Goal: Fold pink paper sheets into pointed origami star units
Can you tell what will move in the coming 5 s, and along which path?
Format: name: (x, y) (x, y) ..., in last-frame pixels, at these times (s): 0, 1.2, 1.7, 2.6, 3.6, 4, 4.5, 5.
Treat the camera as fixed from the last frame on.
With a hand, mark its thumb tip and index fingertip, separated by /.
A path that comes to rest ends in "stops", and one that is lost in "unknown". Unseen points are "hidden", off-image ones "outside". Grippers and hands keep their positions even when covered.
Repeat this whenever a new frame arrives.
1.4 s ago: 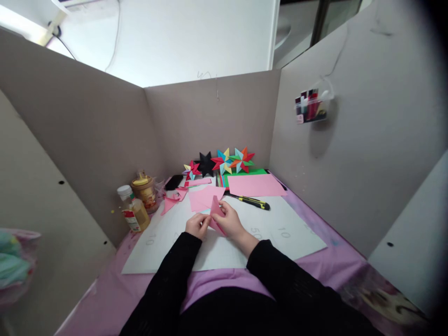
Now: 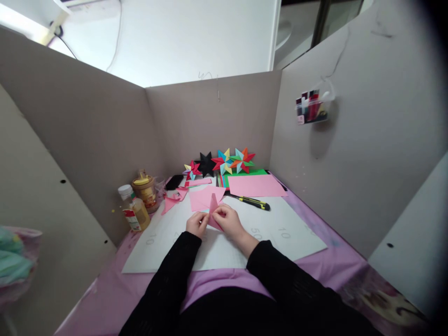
folded pink origami unit: (214, 213) (218, 217) (217, 217) (213, 214) (218, 216) (217, 222) (211, 233) (210, 232)
left hand: (208, 216)/(210, 219) (211, 218)/(209, 224) (213, 219)/(211, 225) (209, 217)/(207, 222) (207, 217)/(207, 221) (211, 219)/(209, 223) (207, 215)/(205, 220) (199, 209)/(200, 215)
right hand: (215, 214)/(216, 215) (215, 215)/(219, 204) (215, 216)/(219, 204) (216, 213)/(218, 209) (215, 218)/(215, 213) (215, 225)/(214, 215) (210, 237)/(205, 223) (210, 233)/(208, 221)

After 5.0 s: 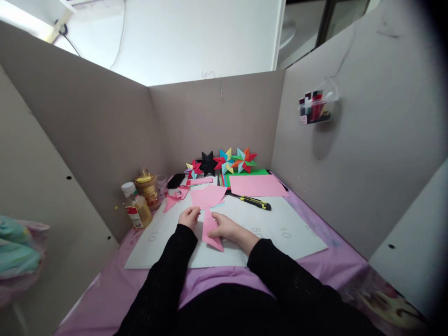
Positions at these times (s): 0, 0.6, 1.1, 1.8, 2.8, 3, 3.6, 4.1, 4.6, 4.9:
folded pink origami unit: (211, 231) (214, 222) (216, 228) (216, 232) (218, 235) (219, 235) (218, 237) (220, 231) (219, 222) (217, 225)
left hand: (200, 207)/(201, 213) (210, 214)/(209, 219) (211, 218)/(209, 223) (214, 221)/(210, 226) (211, 215)/(208, 220) (211, 216)/(209, 220) (213, 217)/(206, 222) (209, 211)/(208, 218) (214, 217)/(211, 223) (212, 219)/(210, 224)
right hand: (211, 231)/(209, 219) (216, 209)/(219, 218) (211, 216)/(214, 217) (217, 209)/(219, 211) (214, 217)/(220, 223) (214, 218)/(220, 223) (212, 226)/(220, 227) (216, 219)/(221, 221) (216, 211)/(219, 215) (214, 213)/(217, 215)

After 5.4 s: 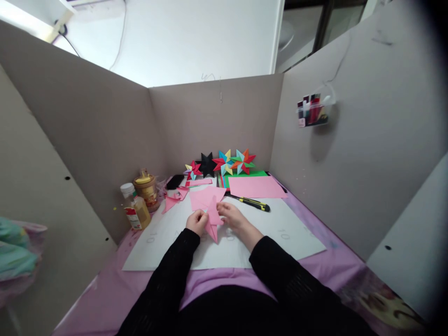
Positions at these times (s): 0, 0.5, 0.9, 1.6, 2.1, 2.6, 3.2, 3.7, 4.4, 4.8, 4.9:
folded pink origami unit: (213, 219) (213, 218) (217, 214) (205, 205) (204, 204) (200, 204) (201, 204) (199, 203) (205, 203) (203, 204) (203, 200)
left hand: (208, 214)/(205, 221) (208, 214)/(207, 221) (204, 211)/(202, 218) (202, 209)/(198, 217) (206, 211)/(204, 216) (204, 209)/(202, 217) (208, 210)/(205, 218) (204, 209)/(201, 217) (207, 211)/(205, 216) (209, 210)/(206, 217) (205, 205)/(202, 213)
right hand: (219, 207)/(218, 208) (212, 222)/(213, 224) (216, 219)/(216, 221) (213, 215)/(216, 217) (210, 218)/(215, 224) (211, 216)/(215, 223) (211, 217)/(215, 223) (214, 214)/(214, 216) (213, 216)/(217, 222) (213, 216)/(217, 221) (217, 214)/(220, 219)

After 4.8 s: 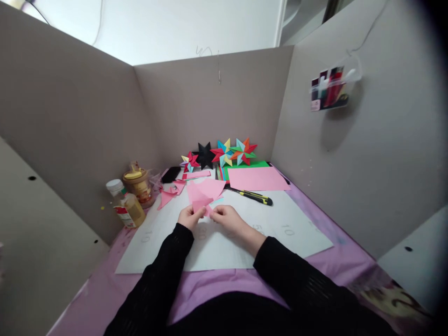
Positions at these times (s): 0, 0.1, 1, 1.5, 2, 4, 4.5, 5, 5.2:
folded pink origami unit: (200, 200) (200, 196) (209, 204) (208, 204) (202, 189) (191, 174) stops
black and yellow utility knife: (252, 195) (252, 195) (252, 195) (252, 195) (252, 195) (251, 205) (265, 187) (268, 191) (268, 191)
pink square paper sheet: (211, 189) (211, 189) (211, 189) (211, 189) (211, 189) (211, 189) (211, 189) (229, 166) (241, 163)
left hand: (207, 207)/(204, 214) (202, 202)/(200, 210) (202, 193)/(201, 200) (209, 194)/(206, 195) (201, 183)/(202, 190) unknown
right hand: (211, 214)/(216, 219) (216, 212)/(219, 217) (215, 204)/(217, 204) (215, 199)/(217, 201) (208, 179)/(211, 187) (246, 191)/(242, 190) (238, 177)/(236, 173) (238, 164)/(237, 163) (246, 165)/(249, 163)

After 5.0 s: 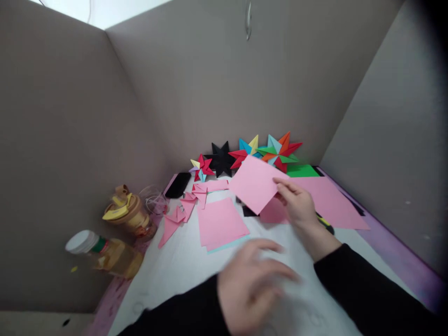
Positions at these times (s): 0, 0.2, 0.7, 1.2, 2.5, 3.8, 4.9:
pink square paper sheet: (257, 184) (275, 175) (271, 185) (264, 186) (237, 248) (243, 237) (245, 238)
stack of pink and blue paper squares: (222, 224) (222, 224) (225, 210) (221, 209) stops
right hand: (275, 188)/(272, 183) (287, 184)/(290, 179) (282, 190)/(284, 185) (272, 201)/(269, 188) (258, 247)/(256, 248) (261, 230)/(271, 238) (263, 228)/(274, 237)

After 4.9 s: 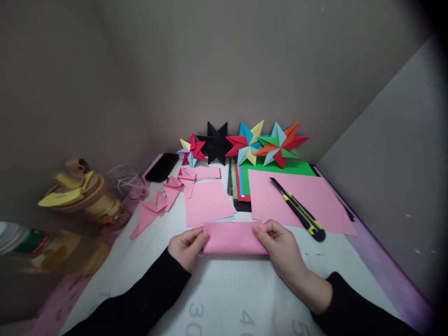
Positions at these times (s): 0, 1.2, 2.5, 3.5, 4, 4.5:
pink square paper sheet: (234, 238) (232, 236) (233, 236) (234, 244) stops
right hand: (256, 228)/(267, 240) (258, 224)/(263, 232) (261, 225)/(268, 222) (259, 226)/(258, 223) stops

